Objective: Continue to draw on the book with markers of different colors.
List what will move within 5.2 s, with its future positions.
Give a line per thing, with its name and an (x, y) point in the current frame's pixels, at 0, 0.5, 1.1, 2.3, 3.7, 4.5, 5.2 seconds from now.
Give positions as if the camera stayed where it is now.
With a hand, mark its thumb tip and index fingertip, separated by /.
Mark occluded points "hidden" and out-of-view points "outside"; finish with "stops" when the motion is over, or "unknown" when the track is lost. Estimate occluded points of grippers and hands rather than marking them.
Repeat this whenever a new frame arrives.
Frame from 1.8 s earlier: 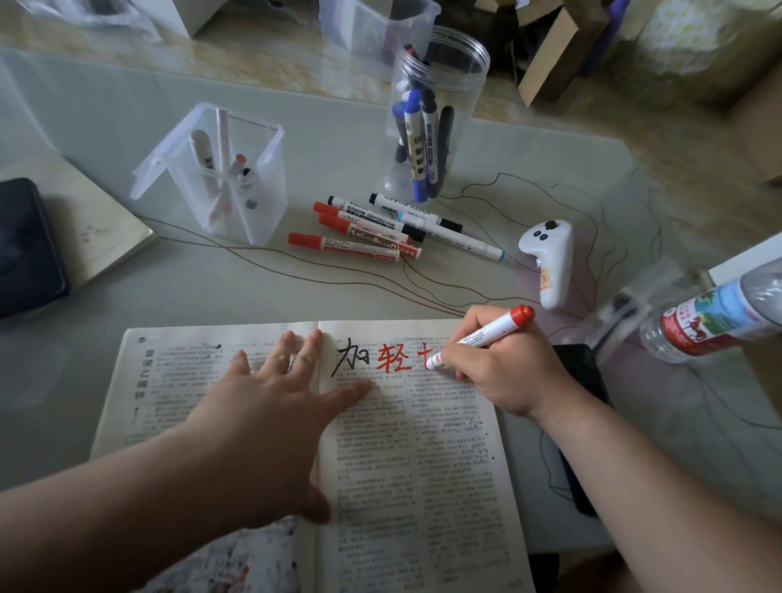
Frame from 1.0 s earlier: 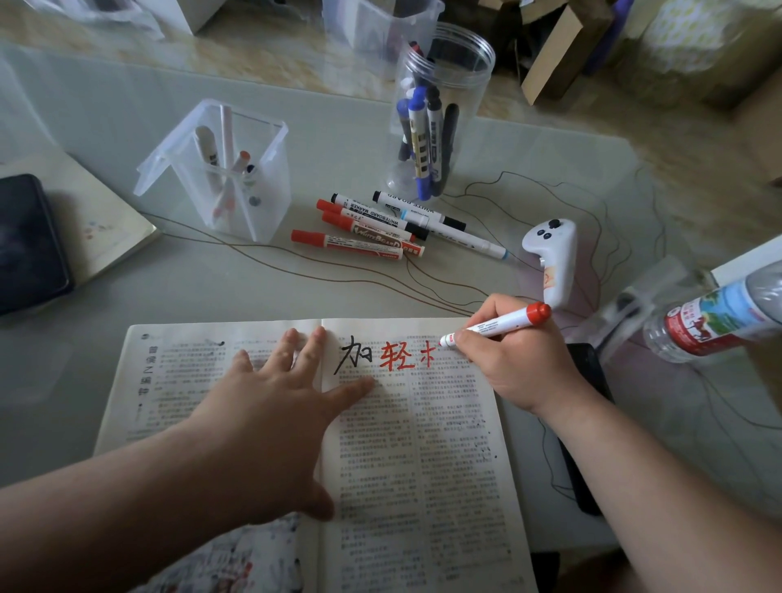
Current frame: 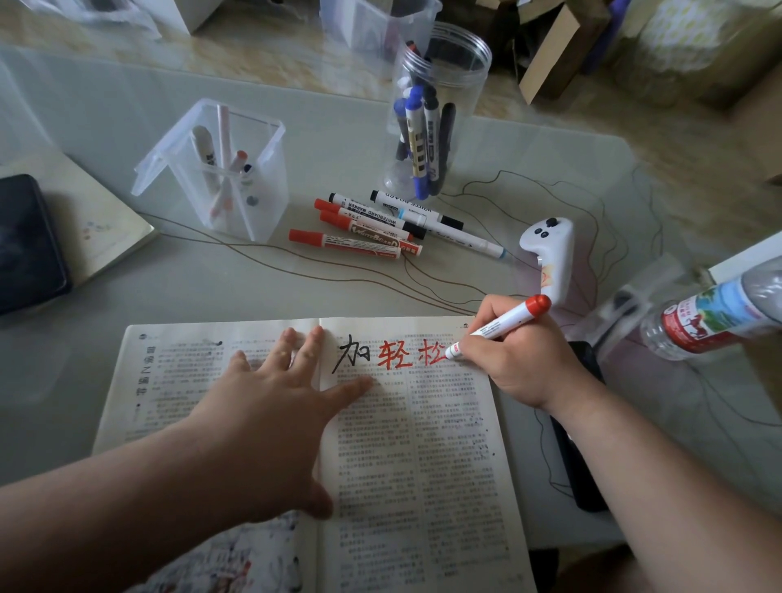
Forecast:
white marker with red cap: (497, 326) (509, 319) (505, 329) (397, 356) (450, 90) stops
red marker with red-striped label: (345, 243) (345, 243) (345, 243) (345, 243) (331, 236) (399, 411) (414, 358)
left hand: (344, 505)/(382, 362) (343, 504)/(383, 362) (343, 506)/(381, 360) (372, 328)/(373, 362) (290, 450)/(323, 389) (392, 412)/(385, 409) (387, 384)/(391, 401)
right hand: (456, 342)/(478, 345) (469, 336)/(489, 340) (472, 346)/(490, 350) (339, 485)/(366, 369) (356, 252)/(343, 232) (364, 431)/(369, 410) (378, 361)/(372, 382)

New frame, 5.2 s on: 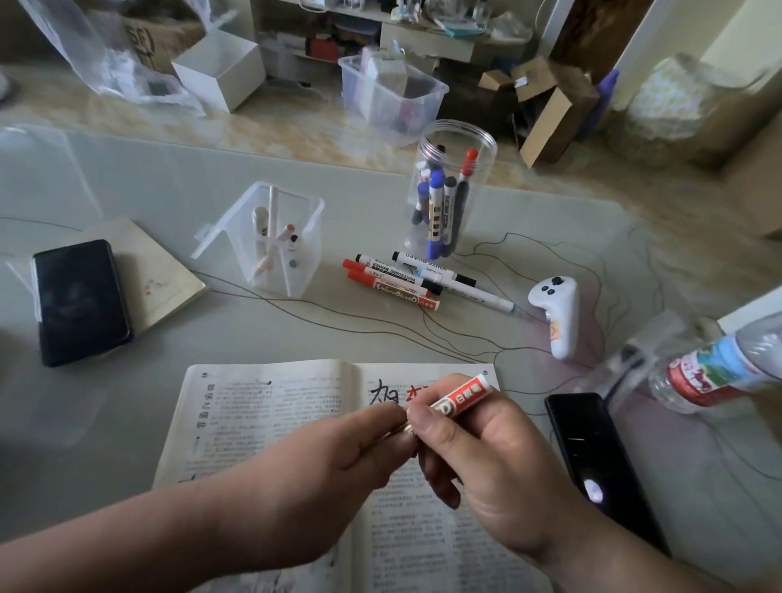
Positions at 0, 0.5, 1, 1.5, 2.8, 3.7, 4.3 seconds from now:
red marker with red-striped label: (442, 407) (426, 418) (449, 385) (441, 402) (434, 423) (447, 402) (445, 406)
left hand: (419, 430)/(421, 447) (425, 475)/(407, 430) (380, 490)/(364, 370) (385, 488)/(362, 361) (387, 491)/(370, 363) stops
right hand: (411, 409)/(406, 428) (407, 417)/(406, 429) (424, 387)/(421, 383) (405, 406)/(409, 408) (397, 434)/(411, 438) (412, 410)/(424, 414) (409, 415)/(421, 417)

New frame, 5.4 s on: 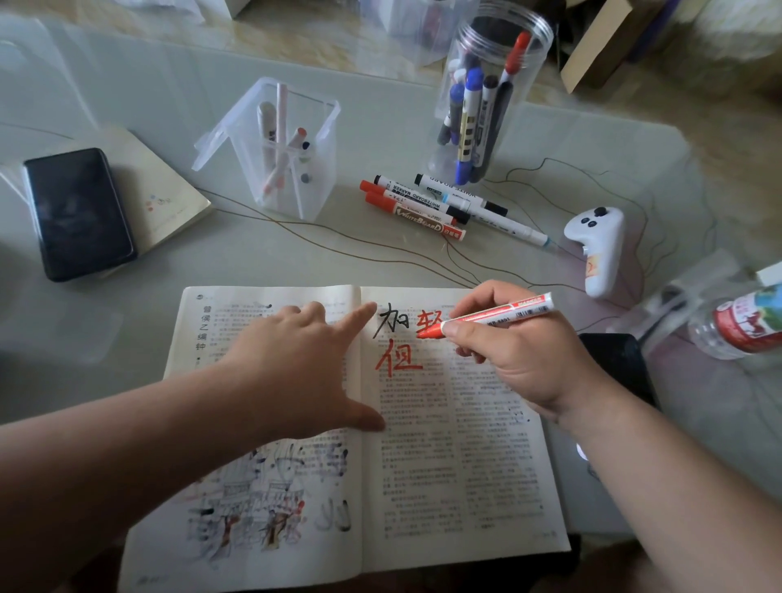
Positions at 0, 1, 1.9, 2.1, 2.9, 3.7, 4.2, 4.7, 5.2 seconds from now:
red marker with red-striped label: (485, 318) (490, 320) (458, 316) (431, 305) (424, 308) outside hidden hidden hidden
red whiteboard marker: (415, 218) (415, 218) (415, 218) (415, 218) (415, 218) (415, 218) (415, 218) (412, 220) (459, 406)
left hand: (403, 416)/(384, 280) (384, 366)/(397, 351) (405, 341)/(395, 349) (368, 319)/(379, 315) (398, 312)/(393, 314) (386, 195)/(334, 235) (369, 260)/(327, 278) (372, 302)/(343, 310) (450, 383)/(444, 422)
right hand: (445, 327)/(453, 325) (470, 332)/(461, 324) (463, 322)/(436, 292) (459, 317)/(462, 301) (448, 300)/(460, 306) outside (449, 204)/(444, 201) (437, 239)/(429, 226) (507, 320)/(495, 351)

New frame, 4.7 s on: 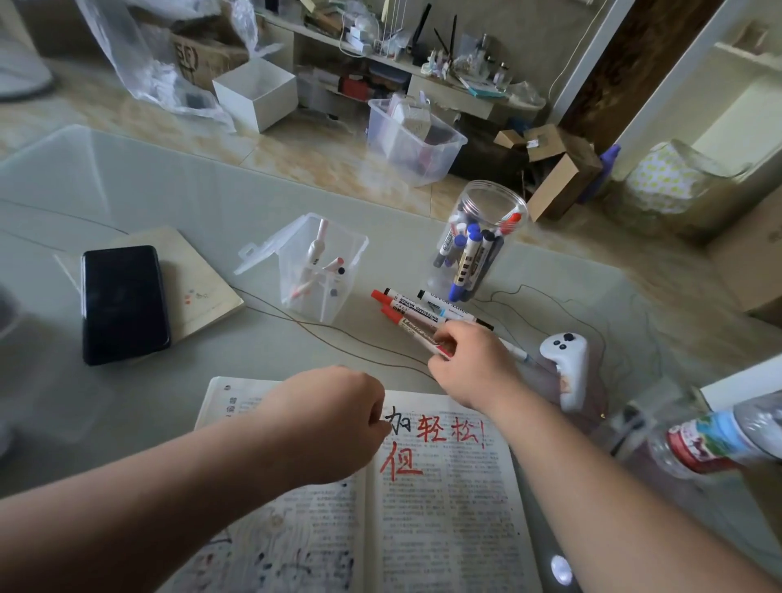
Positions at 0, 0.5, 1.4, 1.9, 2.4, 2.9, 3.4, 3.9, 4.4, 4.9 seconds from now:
red whiteboard marker: (418, 334) (476, 522) (506, 469) (523, 433) (505, 442) (501, 442) (498, 446) (494, 450) (493, 448) (487, 457)
left hand: (389, 411)/(362, 416) (463, 497)/(459, 536) (487, 496)/(461, 500) (412, 547)/(387, 394) stops
right hand: (439, 353)/(432, 340) (518, 450)/(502, 471) (496, 460)/(495, 475) (493, 428)/(498, 436) (468, 444)/(470, 445) (465, 445)/(469, 448) (463, 446)/(464, 448) (457, 454)/(467, 454) (454, 449)/(466, 453) (450, 458)/(460, 464)

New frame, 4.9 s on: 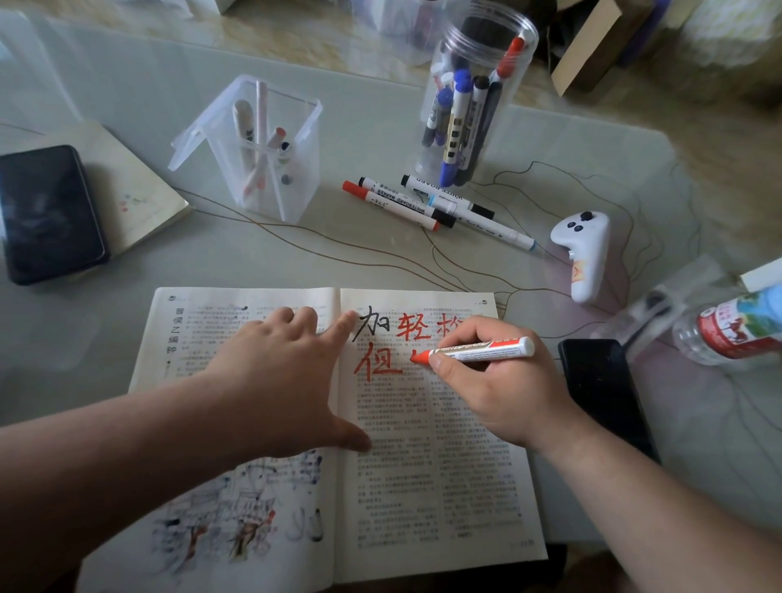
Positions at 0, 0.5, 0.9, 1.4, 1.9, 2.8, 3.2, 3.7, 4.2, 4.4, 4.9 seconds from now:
red whiteboard marker: (473, 352) (468, 361) (487, 339) (491, 342) (496, 340) (484, 344) (493, 346) (520, 336) stops
right hand: (432, 356)/(443, 362) (429, 370)/(440, 375) (443, 341)/(456, 347) (445, 345)/(462, 353) (451, 350)/(469, 354) (441, 352)/(454, 357) (455, 360)/(475, 366) (476, 340)/(489, 350) (477, 336)/(497, 348) (469, 352)/(488, 361) (474, 348)/(490, 354)

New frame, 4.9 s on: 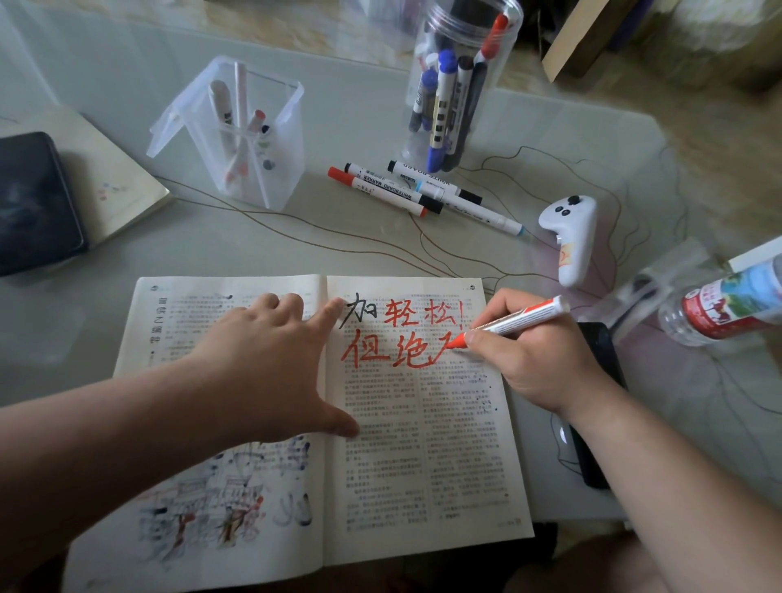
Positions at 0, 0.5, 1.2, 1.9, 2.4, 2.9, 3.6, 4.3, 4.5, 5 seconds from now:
red whiteboard marker: (507, 324) (509, 322) (470, 334) (441, 326) (402, 353) (508, 148) (441, 14) stops
slim white marker with red cap and end: (376, 192) (376, 192) (376, 192) (376, 192) (376, 192) (376, 192) (373, 186) (409, 231) (485, 293) (416, 377)
left hand: (372, 428)/(347, 282) (373, 428)/(346, 278) (428, 447)/(415, 252) (383, 357)/(380, 358) (354, 263)/(332, 344) (321, 166)/(310, 199) (328, 354)/(308, 340) (346, 416)/(342, 286) (355, 411)/(345, 271) (391, 413)/(371, 450)
right hand: (461, 333)/(478, 338) (462, 335)/(484, 340) (431, 345)/(423, 341) (471, 319)/(416, 320) (416, 355)/(406, 369) (521, 116)/(534, 98) (409, 208)/(402, 187) (428, 220)/(416, 223) (480, 279)/(495, 286) (390, 377)/(407, 399)

